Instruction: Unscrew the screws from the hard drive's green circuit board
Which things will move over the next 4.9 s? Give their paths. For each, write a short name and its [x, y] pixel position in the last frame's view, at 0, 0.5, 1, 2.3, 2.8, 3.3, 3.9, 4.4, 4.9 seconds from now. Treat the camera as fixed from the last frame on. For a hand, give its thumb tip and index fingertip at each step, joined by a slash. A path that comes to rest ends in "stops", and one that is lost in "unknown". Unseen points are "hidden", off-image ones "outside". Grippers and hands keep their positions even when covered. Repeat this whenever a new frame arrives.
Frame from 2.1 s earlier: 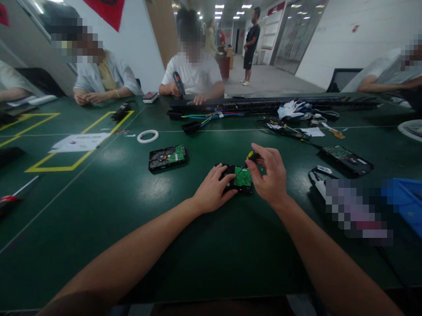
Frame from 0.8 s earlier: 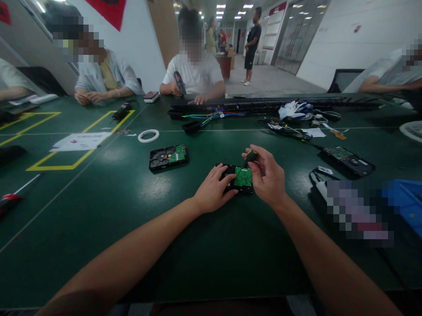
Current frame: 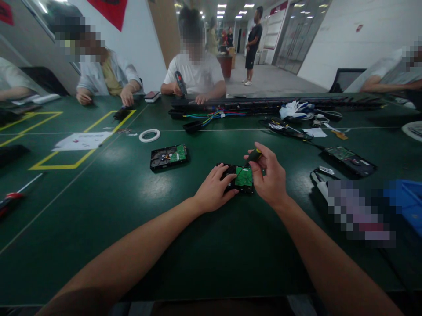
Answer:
right hand: [252, 163]/[255, 143] [246, 164]/[256, 149] [248, 164]/[257, 147] [252, 164]/[255, 145] [246, 165]/[260, 151] [250, 165]/[254, 146] stops

